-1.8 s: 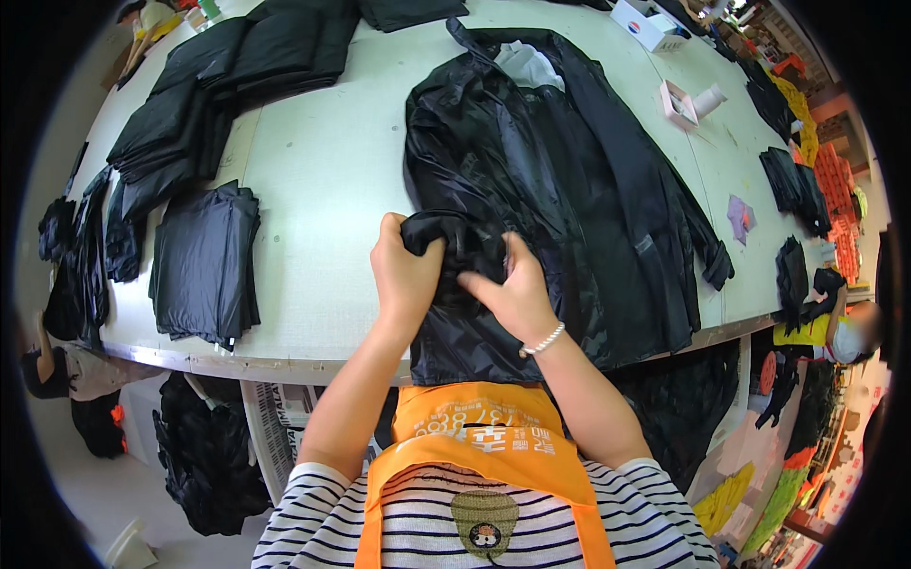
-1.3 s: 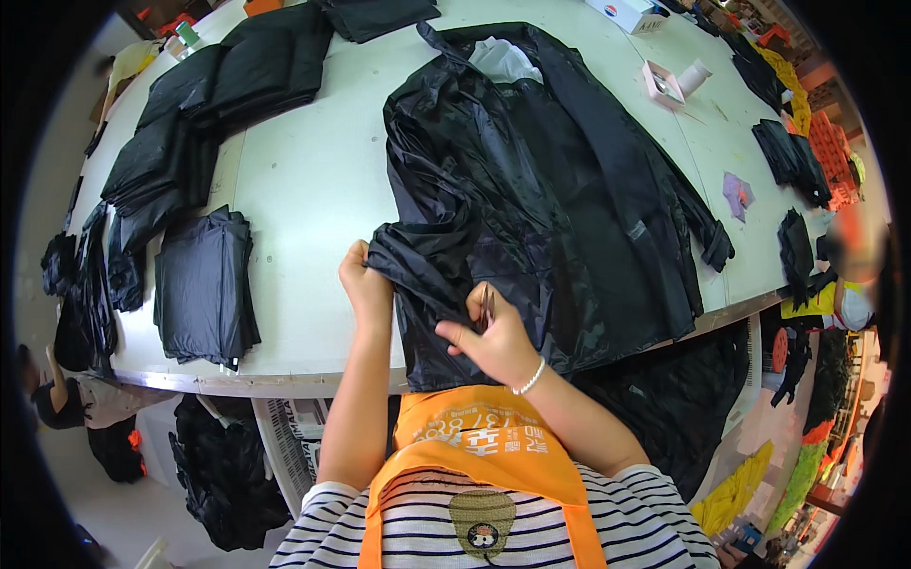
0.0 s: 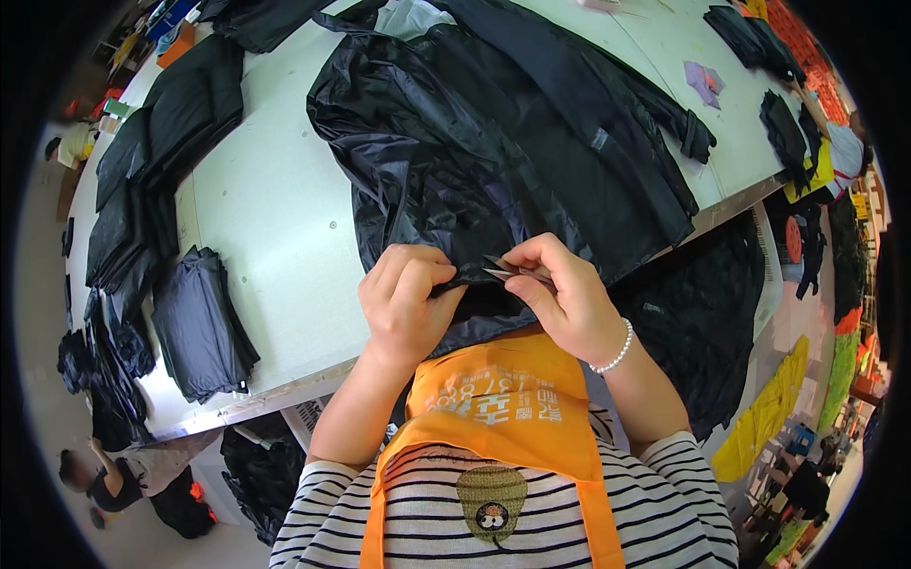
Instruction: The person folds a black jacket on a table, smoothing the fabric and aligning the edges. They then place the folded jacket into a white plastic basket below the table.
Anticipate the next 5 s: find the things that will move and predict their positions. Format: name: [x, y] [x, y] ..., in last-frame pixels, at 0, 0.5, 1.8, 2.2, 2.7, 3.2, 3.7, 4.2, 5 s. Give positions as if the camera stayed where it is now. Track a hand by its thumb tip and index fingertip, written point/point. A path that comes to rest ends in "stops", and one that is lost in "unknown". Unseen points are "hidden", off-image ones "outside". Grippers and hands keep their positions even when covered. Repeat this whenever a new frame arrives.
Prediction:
black jacket: [484, 142] [472, 156] [472, 136] [518, 138] [557, 153] [570, 151] [605, 147] [632, 141] [639, 143]
small thread snips: [518, 273] [503, 267] [509, 265] [518, 318] [689, 216] [689, 214] [703, 218] [720, 215] [716, 215]
left hand: [451, 272]/[441, 275] [430, 281]/[420, 281] [437, 276]/[425, 270] [433, 333]/[427, 318] [631, 265]/[624, 241] [654, 184]/[634, 189] [663, 207]/[651, 195] [683, 210]/[659, 195] [686, 200]/[673, 191]
right hand: [506, 287]/[514, 267] [490, 287]/[501, 259] [481, 283]/[494, 249] [498, 331]/[505, 313] [676, 211]/[680, 211] [678, 210]/[680, 215] [695, 221]/[698, 205] [707, 218]/[711, 202] [715, 224]/[715, 213]

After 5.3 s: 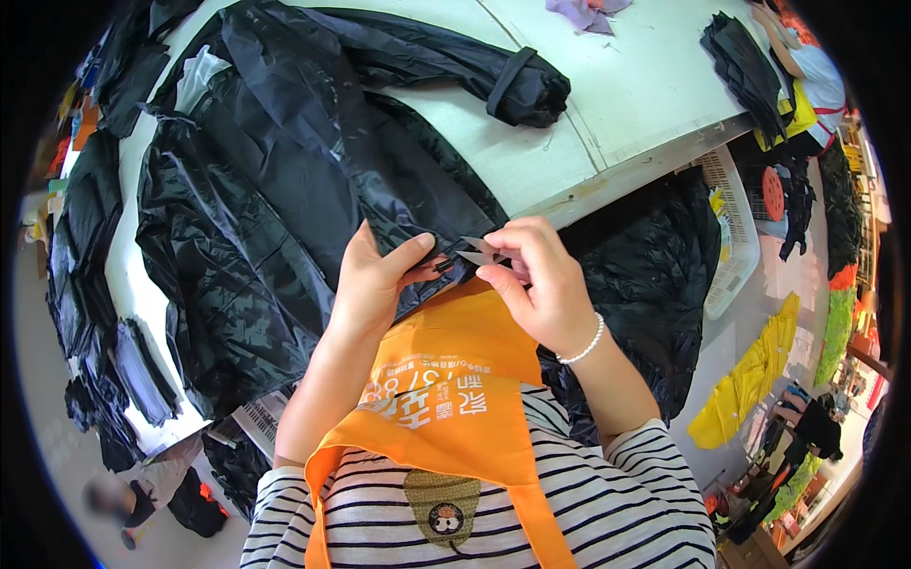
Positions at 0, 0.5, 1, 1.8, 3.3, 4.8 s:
black jacket: [299, 206] [285, 205] [286, 196] [286, 194] [287, 202] [284, 194]
small thread snips: [491, 255] [455, 241] [483, 207] [499, 230] [464, 225] [480, 202]
left hand: [425, 233]/[416, 217] [423, 226]/[405, 214] [419, 243]/[404, 222] [441, 249]/[438, 214] [420, 233]/[410, 221] [370, 215]/[362, 199]
right hand: [482, 271]/[499, 241] [437, 255]/[440, 236] [456, 214]/[451, 226] [464, 217]/[474, 223] [456, 232]/[467, 220] [439, 219]/[433, 175]

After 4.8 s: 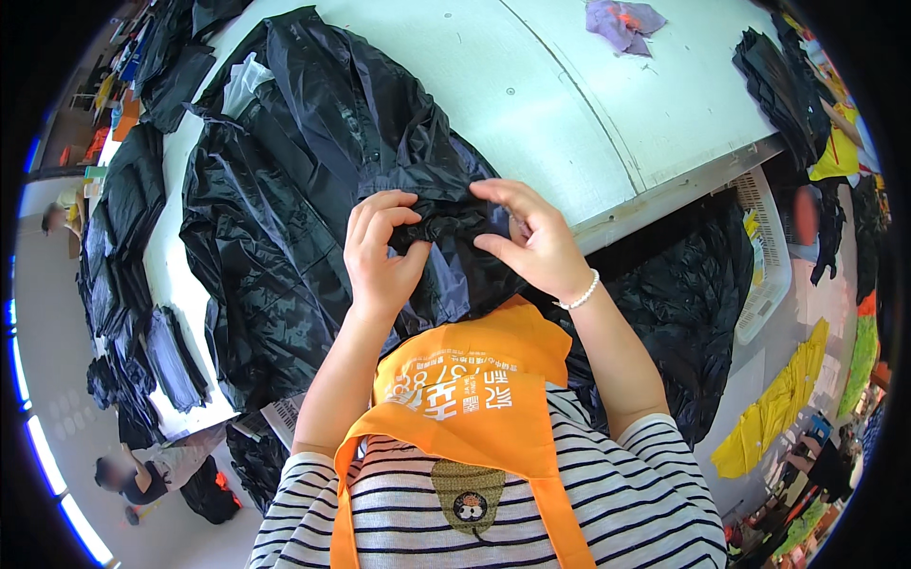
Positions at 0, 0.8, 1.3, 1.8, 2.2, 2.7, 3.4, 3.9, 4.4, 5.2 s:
black jacket: [335, 206] [330, 207] [333, 204] [328, 208] [332, 202] [330, 204] [338, 204] [330, 204] [330, 206] [321, 194]
small thread snips: [521, 228] [520, 188] [574, 159] [549, 129] [497, 176] [431, 186] [526, 203] [469, 169] [537, 180] [490, 197]
left hand: [417, 233]/[411, 220] [408, 239]/[424, 213] [413, 240]/[401, 214] [452, 215]/[460, 205] [402, 155]/[403, 148] [408, 150]/[409, 145] [322, 356]/[322, 364] [388, 284]/[373, 267] [411, 193]/[443, 163] [442, 190]/[472, 178]
right hand: [482, 241]/[479, 200] [483, 195]/[483, 198] [529, 159]/[528, 160] [499, 140]/[500, 143] [478, 175]/[492, 164] [429, 196]/[439, 180] [502, 214]/[520, 192] [460, 173]/[472, 166] [506, 178]/[509, 168] [477, 190]/[472, 178]

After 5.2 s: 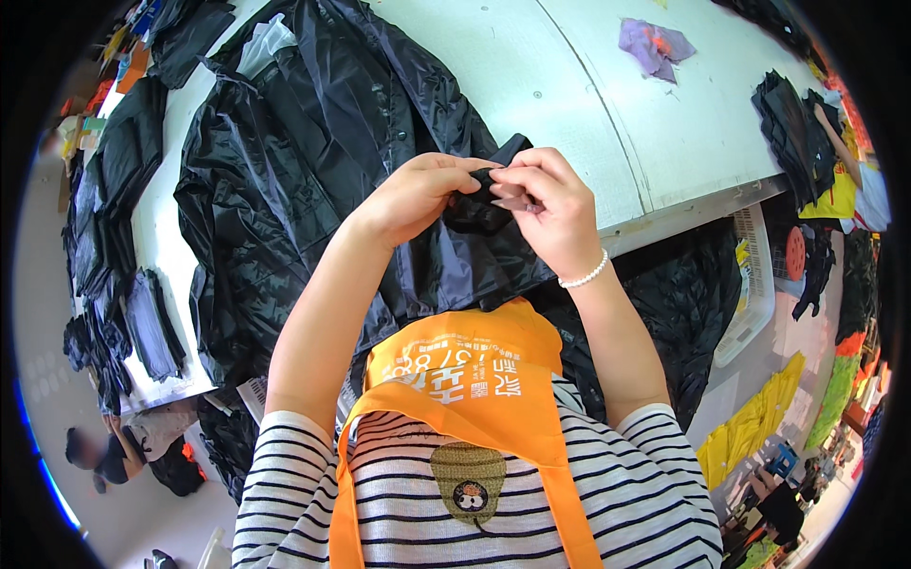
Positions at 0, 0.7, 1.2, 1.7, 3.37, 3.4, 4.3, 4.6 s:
small thread snips: [518, 199] [545, 175] [541, 195] [539, 199] [511, 170] [522, 168] [535, 174] [523, 191]
left hand: [469, 184]/[497, 176] [473, 162]/[482, 166] [491, 175]/[495, 174] [495, 185]/[499, 185] [463, 187]/[471, 181] [463, 184]/[473, 185] [476, 190]/[469, 182] [482, 187]/[476, 180]
right hand: [505, 189]/[504, 178] [525, 187]/[541, 165] [527, 198]/[539, 192] [527, 201]/[537, 197] [503, 183]/[498, 187] [506, 180]/[500, 186] [504, 172]/[514, 158] [509, 199]/[525, 185]

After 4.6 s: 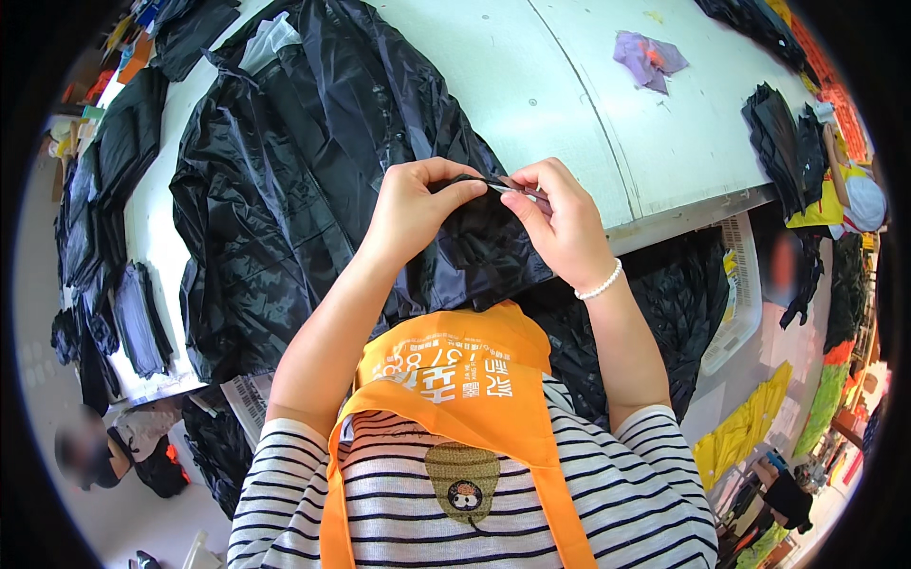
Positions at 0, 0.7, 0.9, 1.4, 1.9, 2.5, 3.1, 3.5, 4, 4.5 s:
small thread snips: [518, 191] [510, 184] [511, 183] [538, 180] [541, 173] [528, 181] [525, 193] [519, 188] [533, 207] [531, 166]
left hand: [478, 186]/[472, 180] [482, 185]/[479, 182] [482, 186]/[480, 180] [471, 186]/[476, 173] [459, 177]/[463, 133] [478, 199]/[484, 189] [484, 193]/[476, 185] [483, 191]/[475, 185] [469, 193]/[477, 148] [428, 182]/[420, 153]
right hand: [504, 198]/[520, 185] [496, 190]/[515, 177] [500, 191]/[517, 180] [501, 189]/[498, 167] [504, 184]/[505, 173] [504, 175]/[512, 172] [509, 196]/[522, 189] [501, 193]/[520, 187] [487, 236]/[497, 192] [490, 168]/[503, 166]

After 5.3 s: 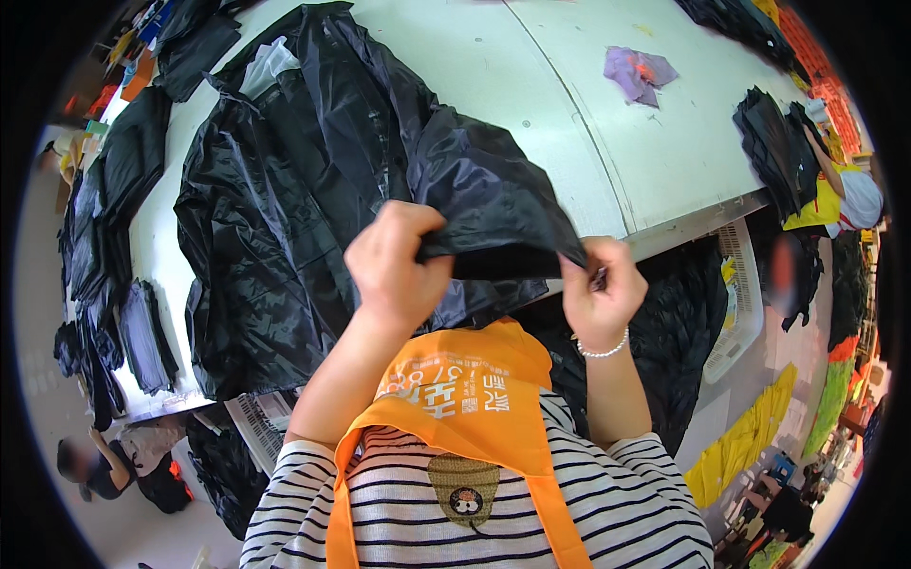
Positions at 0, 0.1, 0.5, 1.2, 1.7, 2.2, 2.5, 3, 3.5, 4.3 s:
black jacket: [346, 188] [346, 187] [347, 188] [347, 188] [347, 190] [344, 213] [344, 213] [348, 198] [321, 223] [348, 234]
small thread snips: [599, 276] [615, 278] [588, 284] [567, 282] [611, 263] [650, 118] [641, 120] [610, 128] stops
left hand: [433, 241]/[432, 222] [421, 246]/[418, 228] [480, 258]/[485, 242] [487, 263]/[492, 259] [439, 201]/[428, 195] [314, 366]/[314, 366] [325, 363]/[346, 373] [349, 318]/[355, 316] [194, 361]/[207, 335] [340, 328]/[353, 327]
right hand: [558, 251]/[581, 250] [584, 251]/[599, 249] [554, 279]/[581, 245] [533, 291]/[543, 256] [610, 229]/[606, 235] [641, 124]/[647, 115] [593, 83]/[590, 79] [435, 250]/[436, 227] [313, 322]/[323, 328] [358, 333]/[371, 346]

